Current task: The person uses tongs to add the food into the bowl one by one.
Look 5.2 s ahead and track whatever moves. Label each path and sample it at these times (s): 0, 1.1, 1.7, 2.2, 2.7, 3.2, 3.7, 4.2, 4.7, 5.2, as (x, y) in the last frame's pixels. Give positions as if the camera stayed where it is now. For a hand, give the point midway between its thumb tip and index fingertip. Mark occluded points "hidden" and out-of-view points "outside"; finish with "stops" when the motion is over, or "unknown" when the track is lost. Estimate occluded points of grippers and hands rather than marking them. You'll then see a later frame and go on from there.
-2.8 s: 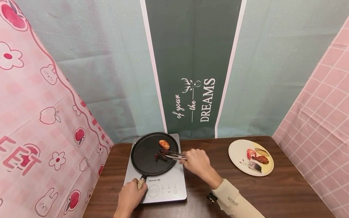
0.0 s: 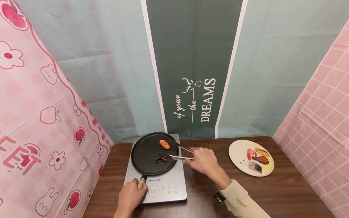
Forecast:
metal tongs: (181, 153) (200, 149) (212, 148) (221, 146) (231, 147) (241, 149) (249, 151) (255, 154) (262, 159) (266, 162)
right hand: (192, 159) (210, 155) (223, 155) (232, 157) (242, 156) (252, 157) (260, 156) (267, 159) (276, 163) (281, 168)

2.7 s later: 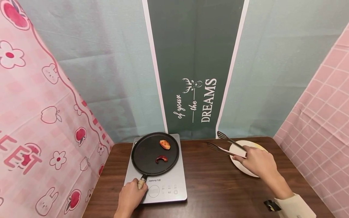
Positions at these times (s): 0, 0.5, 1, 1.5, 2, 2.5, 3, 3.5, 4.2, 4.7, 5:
metal tongs: (232, 148) (241, 149) (249, 152) (256, 155) (262, 159) (267, 163) (270, 167) (273, 170) stops
right hand: (243, 157) (253, 158) (260, 157) (268, 160) (277, 164) (282, 169) (286, 175) (289, 178) (292, 182) stops

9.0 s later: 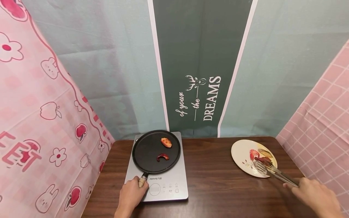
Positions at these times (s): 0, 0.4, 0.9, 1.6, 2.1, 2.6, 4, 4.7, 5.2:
metal tongs: (278, 173) (277, 173) (278, 172) (277, 172) (275, 171) (276, 170) (275, 161) (273, 158) (270, 155)
gray fish piece: (261, 166) (261, 166) (261, 164) (262, 163) (261, 162) (261, 161) (260, 153) (257, 150) (255, 147)
right hand: (294, 186) (295, 184) (296, 183) (294, 185) (292, 183) (292, 181) (291, 170) (290, 167) (286, 164)

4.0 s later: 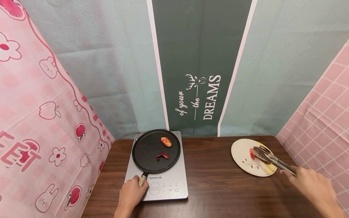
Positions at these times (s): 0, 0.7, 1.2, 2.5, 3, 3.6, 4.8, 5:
metal tongs: (275, 160) (273, 157) (270, 154) (258, 149) (252, 147) (245, 142) (230, 139) (227, 139)
gray fish piece: (260, 152) (257, 149) (255, 146) (242, 142) (237, 139) (230, 135) (215, 132) (212, 131)
right hand: (291, 169) (290, 166) (286, 163) (271, 156) (266, 153) (258, 151) (243, 148) (240, 147)

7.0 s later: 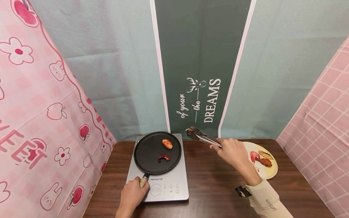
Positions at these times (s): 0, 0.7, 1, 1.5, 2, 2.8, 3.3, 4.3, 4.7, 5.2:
metal tongs: (205, 138) (196, 140) (191, 141) (184, 142) (179, 144) (173, 147) (171, 149) (170, 151) stops
gray fish piece: (191, 132) (182, 134) (178, 135) (170, 137) (166, 139) (160, 142) (158, 145) (159, 148) stops
right hand: (219, 147) (209, 148) (204, 149) (197, 149) (192, 152) (185, 154) (183, 156) (183, 158) stops

